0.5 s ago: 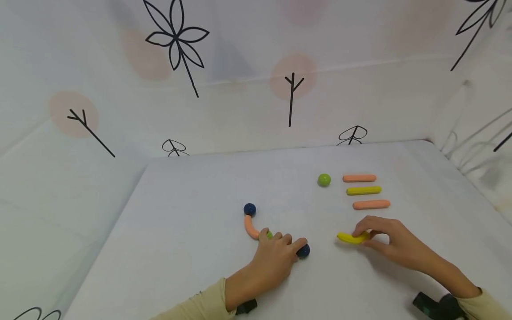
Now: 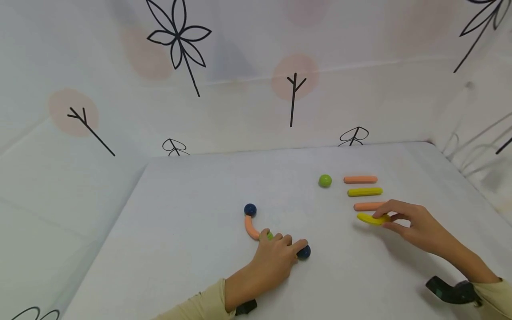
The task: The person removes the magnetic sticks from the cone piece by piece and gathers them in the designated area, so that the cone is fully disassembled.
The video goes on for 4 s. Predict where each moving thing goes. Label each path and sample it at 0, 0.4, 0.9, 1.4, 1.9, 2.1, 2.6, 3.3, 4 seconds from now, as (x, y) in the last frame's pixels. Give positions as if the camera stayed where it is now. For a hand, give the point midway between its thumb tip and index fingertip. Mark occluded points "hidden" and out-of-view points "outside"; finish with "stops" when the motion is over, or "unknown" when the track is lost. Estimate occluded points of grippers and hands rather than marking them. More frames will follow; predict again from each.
curved yellow magnetic stick: (374, 220) (387, 203) (397, 189) (400, 181) stops
dark blue magnetic ball: (303, 252) (304, 251) (303, 251) (302, 251) (302, 251) (302, 251) (302, 251) (303, 252) (315, 243)
left hand: (310, 254) (309, 254) (309, 253) (297, 251) (285, 255) (284, 256) (285, 256) (285, 255) (283, 253)
right hand: (387, 223) (400, 207) (410, 191) (412, 182) (399, 183) (383, 192) (338, 231) (305, 260) (318, 246)

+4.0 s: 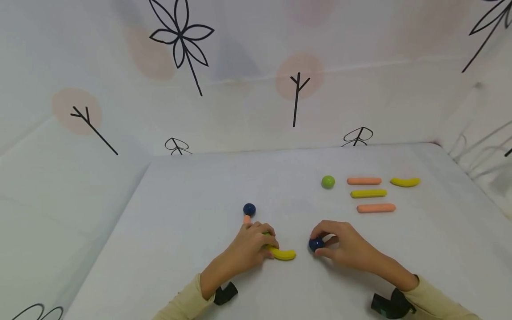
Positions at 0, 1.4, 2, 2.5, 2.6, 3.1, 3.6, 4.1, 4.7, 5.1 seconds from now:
dark blue magnetic ball: (317, 244) (307, 183) stops
curved yellow magnetic stick: (282, 254) (280, 255) (279, 255) (279, 255) (279, 255) (279, 255) (283, 255) (316, 251) (367, 228) (391, 215)
left hand: (284, 254) (283, 255) (271, 242) (270, 241) (271, 241) (272, 242) stops
right hand: (320, 248) (312, 183) (313, 183) (311, 210) (309, 221) (293, 263) (297, 260) (332, 253) (384, 232) (408, 220)

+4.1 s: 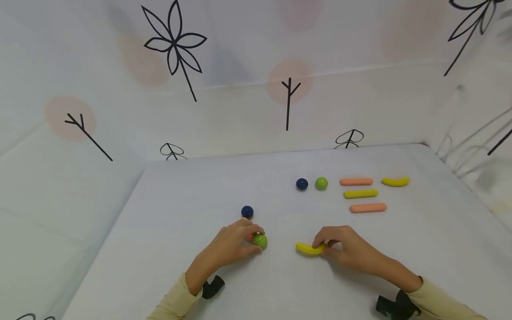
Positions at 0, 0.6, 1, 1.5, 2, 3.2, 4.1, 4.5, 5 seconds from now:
curved yellow magnetic stick: (310, 251) (358, 226) (381, 213) (400, 202) (403, 196) stops
green magnetic ball: (260, 241) (260, 241) (260, 242) (259, 242) (260, 241) (274, 240) (285, 242) (303, 238) (318, 219)
curved pink magnetic stick: hidden hidden hidden hidden hidden (256, 240) (266, 243) stops
right hand: (325, 251) (374, 230) (397, 218) (417, 204) (420, 196) (315, 232) (288, 249) (306, 242) (322, 221)

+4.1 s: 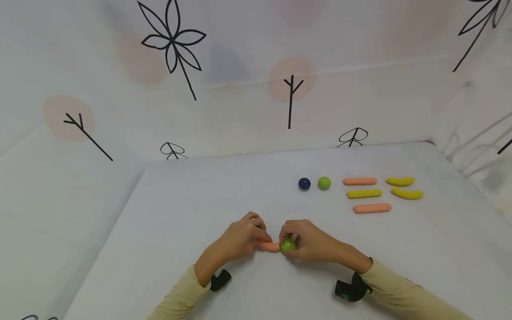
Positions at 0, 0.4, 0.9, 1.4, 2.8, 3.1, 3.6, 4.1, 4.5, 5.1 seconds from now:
green magnetic ball: (288, 245) (306, 241) (321, 221) (327, 207) (330, 201) stops
curved pink magnetic stick: (268, 245) (268, 245) (268, 245) (267, 246) (268, 244) (274, 247) (286, 249) (313, 240) (338, 233) (373, 217)
dark blue magnetic ball: hidden hidden hidden hidden (251, 232) (256, 237) (266, 241) (268, 231) (282, 218) (299, 206)
left hand: (275, 248) (275, 247) (274, 248) (274, 248) (266, 243) (270, 245) (278, 247) (282, 235) (294, 221) (311, 207)
right hand: (291, 251) (309, 244) (325, 223) (331, 208) (323, 216) (297, 245) (299, 251) (326, 241) (352, 235) (390, 223)

